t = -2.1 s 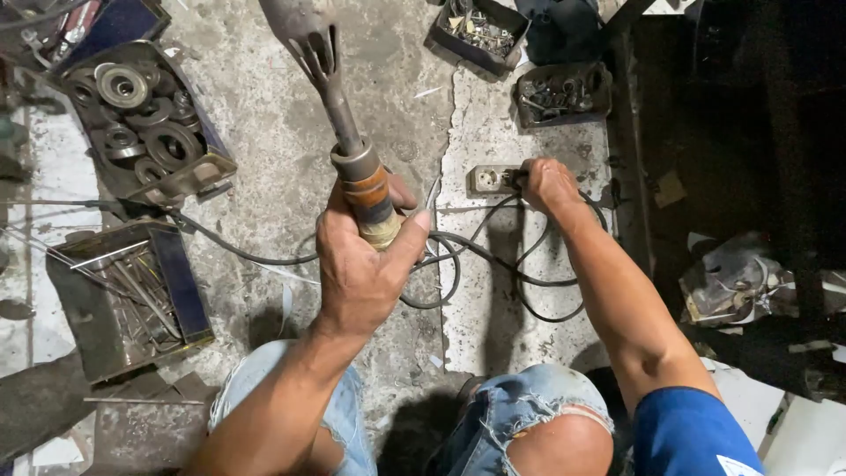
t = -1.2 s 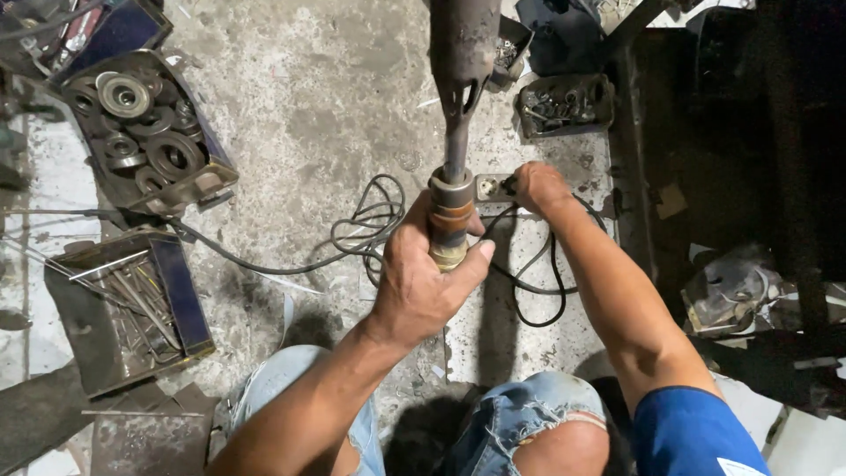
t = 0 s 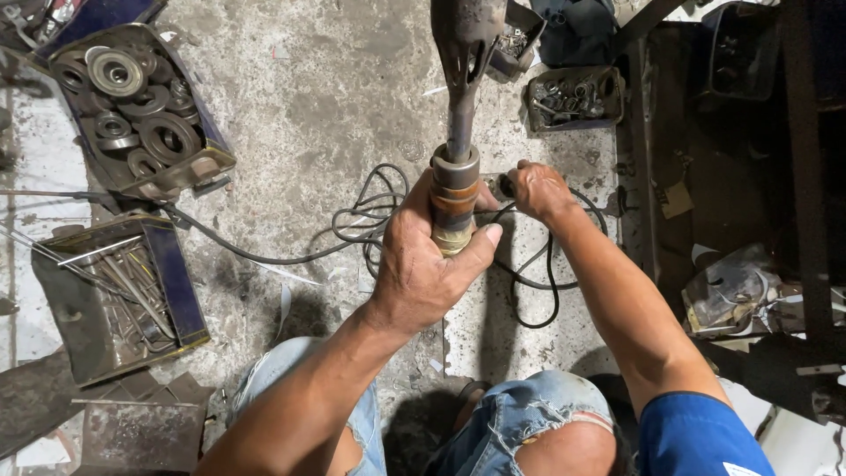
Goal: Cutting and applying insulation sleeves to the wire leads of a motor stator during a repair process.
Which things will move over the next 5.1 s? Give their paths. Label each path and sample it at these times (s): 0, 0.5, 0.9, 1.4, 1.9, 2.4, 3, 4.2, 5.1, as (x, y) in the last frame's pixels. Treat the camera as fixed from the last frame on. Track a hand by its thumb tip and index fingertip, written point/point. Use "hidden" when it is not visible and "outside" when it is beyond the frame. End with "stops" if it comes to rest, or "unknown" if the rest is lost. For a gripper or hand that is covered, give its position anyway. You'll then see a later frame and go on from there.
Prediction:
large soldering iron with taped handle: (459, 132) (443, 125) (442, 127) (435, 127) (426, 133) (443, 135) (439, 151) (527, 227) (571, 224)
beige power strip: (505, 188) (508, 184) (502, 187) (500, 200) (507, 197) (525, 253) (534, 275) stops
black power cord with plug: (513, 271) (514, 272) (511, 273) (506, 269) (480, 253) (480, 289) stops
dark rectangular tin of nuts and bolts: (574, 99) (574, 99) (574, 99) (574, 99) (574, 99) (574, 99) (574, 99) (651, 208) (572, 226)
left hand: (493, 224)/(484, 202) (482, 218)/(471, 195) (481, 221)/(470, 201) (482, 224)/(469, 197) (495, 246)/(479, 224) (506, 254)/(493, 229) (504, 272)/(485, 248) (497, 308)/(488, 283) (486, 281)/(495, 258)
right hand: (524, 192)/(518, 190) (528, 188)/(525, 184) (528, 191)/(529, 192) (518, 190)/(515, 198) (515, 172)/(530, 176) (534, 233)/(550, 271) (567, 171)/(558, 181) (669, 247)/(694, 232) (594, 274)/(596, 276)

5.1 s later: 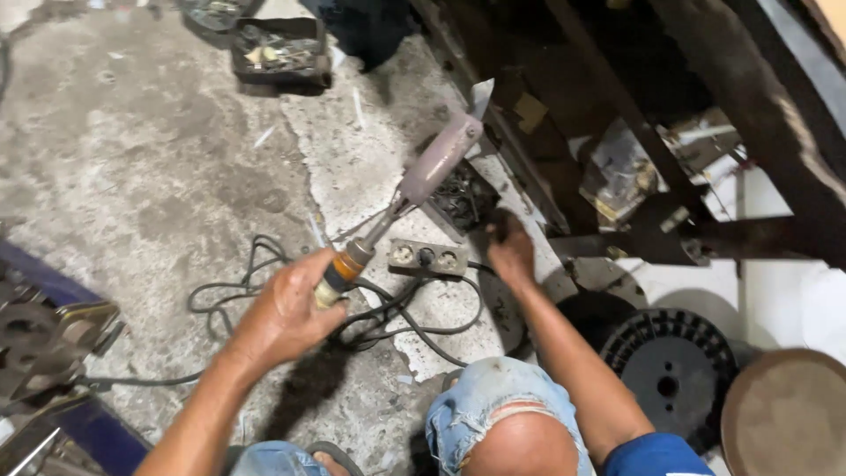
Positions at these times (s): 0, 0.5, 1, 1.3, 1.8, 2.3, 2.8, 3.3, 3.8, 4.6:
large soldering iron with taped handle: (394, 212) (430, 205) (439, 198) (410, 188) (182, 182) (180, 387) (188, 367) (283, 414) outside (454, 204)
black power cord with plug: (377, 311) (377, 311) (377, 311) (377, 311) (299, 327) (354, 348) outside (383, 436) (289, 363) (446, 329)
left hand: (341, 309)/(339, 282) (382, 258)/(383, 241) (414, 254)/(408, 242) (383, 243)/(383, 229) (245, 234)/(234, 220) (175, 326)/(164, 301) (269, 384)/(249, 370) (220, 371)/(249, 356) outside (445, 284)/(437, 272)
right hand: (491, 223)/(499, 222) (470, 284)/(480, 262) (475, 290)/(480, 258) (459, 273)/(460, 249) (324, 335)/(311, 269) (405, 292)/(399, 283) (566, 368)/(569, 366) (349, 344)/(344, 311) (320, 305)/(311, 313) (504, 274)/(507, 251)

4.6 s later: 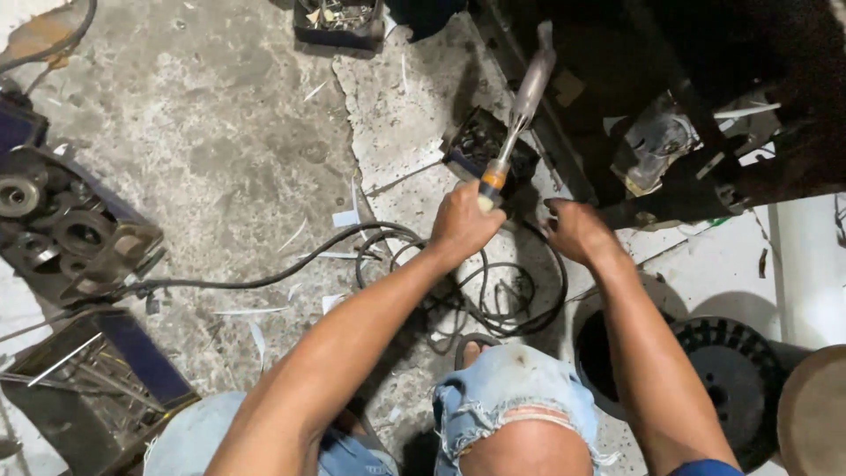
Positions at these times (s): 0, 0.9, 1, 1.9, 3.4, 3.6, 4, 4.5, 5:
large soldering iron with taped handle: (510, 140) (496, 152) (494, 150) (483, 132) (468, 141) (471, 140) (474, 142) (468, 135) (496, 148)
black power cord with plug: (476, 284) (476, 284) (476, 284) (476, 284) (455, 279) (462, 273) (482, 267) (480, 265) (479, 274)
left hand: (493, 214)/(485, 206) (489, 209)/(478, 204) (486, 209)/(477, 204) (492, 178)/(469, 177) (462, 172)/(454, 189) (463, 190)/(452, 193) (473, 187)/(460, 192) (464, 178)/(445, 172) (456, 115)/(460, 140)
right hand: (541, 227)/(544, 210) (537, 168)/(540, 169) (525, 167)/(532, 164) (520, 151)/(527, 145) (430, 308)/(413, 292) (455, 297)/(449, 289) (495, 300)/(467, 279) (483, 300)/(475, 260) (583, 253)/(573, 270)

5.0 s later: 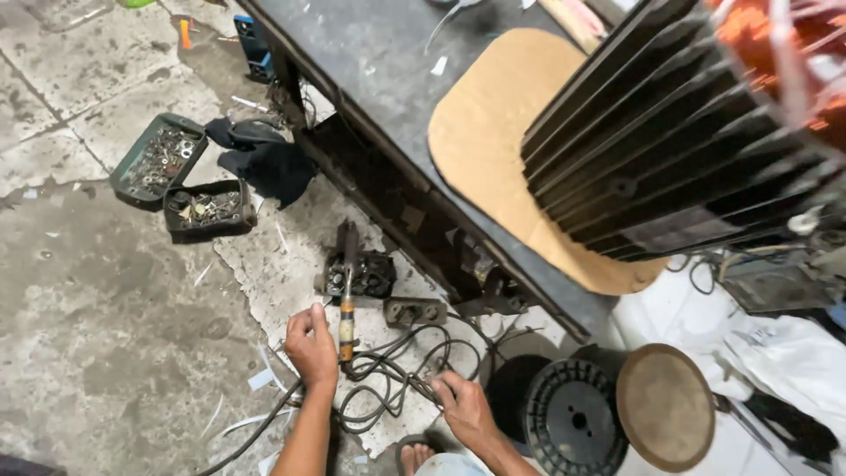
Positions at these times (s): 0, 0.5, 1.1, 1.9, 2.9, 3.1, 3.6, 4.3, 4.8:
black power cord with plug: (394, 374) (429, 356) stops
left hand: (315, 308)/(324, 322) outside/(431, 473) (761, 22)/(644, 36) outside/(684, 13) outside outside outside outside outside
right hand: (435, 380)/(434, 392) outside outside outside outside unknown

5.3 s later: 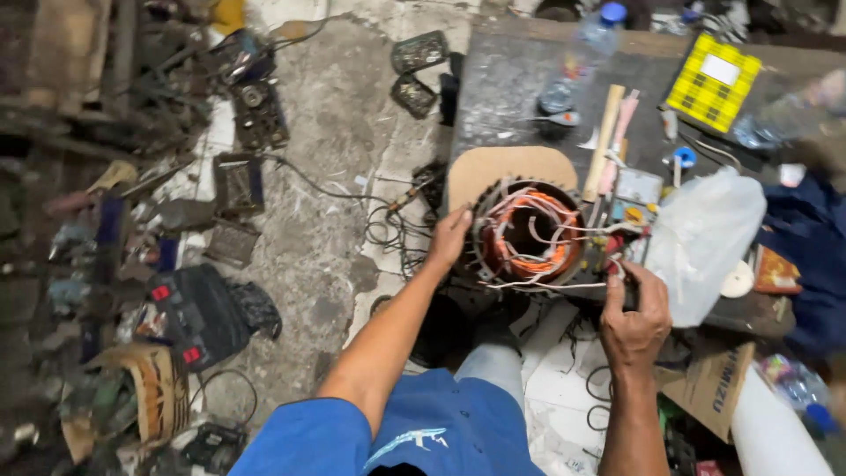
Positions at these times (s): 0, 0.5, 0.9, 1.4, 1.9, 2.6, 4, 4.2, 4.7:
short white insulation sleeve: hidden hidden hidden hidden hidden hidden (596, 227) (603, 227) (609, 216)
left hand: (467, 210)/(468, 202) (367, 269)/(367, 264) (431, 305)/(426, 302) (527, 337)/(523, 335) (595, 339)/(590, 338) (653, 282)/(660, 275) (591, 237)/(594, 233) (597, 230)/(598, 228) (598, 222)/(603, 218)
right hand: (617, 277)/(627, 264) (528, 223)/(543, 203) (695, 268)/(729, 263) (683, 275)/(714, 274) (748, 277)/(753, 272) (690, 232)/(699, 212) (601, 235)/(601, 229) (611, 225)/(607, 225) (621, 216)/(620, 211)

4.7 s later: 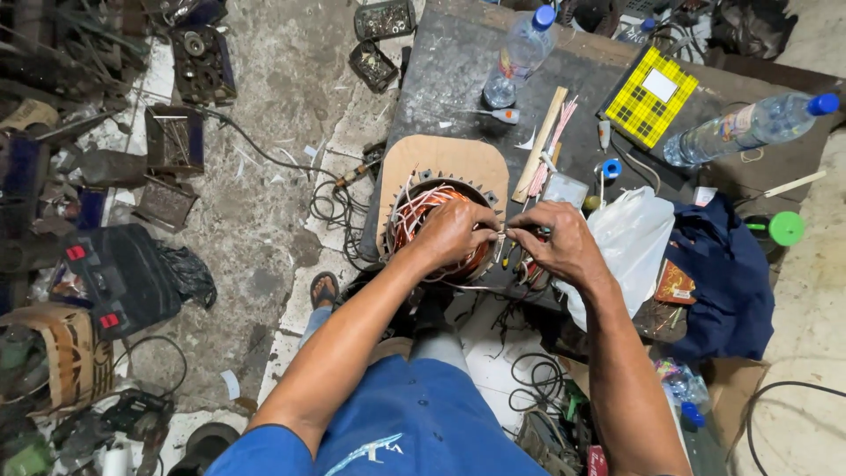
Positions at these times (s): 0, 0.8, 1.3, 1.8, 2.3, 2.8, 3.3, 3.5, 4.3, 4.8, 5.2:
short white insulation sleeve: (502, 231) (509, 229) (507, 225) (410, 163) (389, 225) (342, 224) (160, 242) (73, 233) (20, 68) outside outside
left hand: (493, 235)/(499, 232) (499, 231)/(504, 229) (497, 225)/(503, 226) (411, 171)/(418, 164) (385, 231)/(390, 222) (339, 231)/(342, 221) (158, 244)/(166, 237) (72, 233)/(83, 226) (11, 74)/(23, 66) outside outside
right hand: (510, 234)/(509, 229) (516, 228)/(516, 227) (515, 226)/(513, 221) (517, 219)/(519, 202) (446, 286)/(449, 269) (378, 279)/(379, 266) (376, 228)/(385, 218) (379, 225)/(392, 230) (390, 218)/(402, 227) outside outside

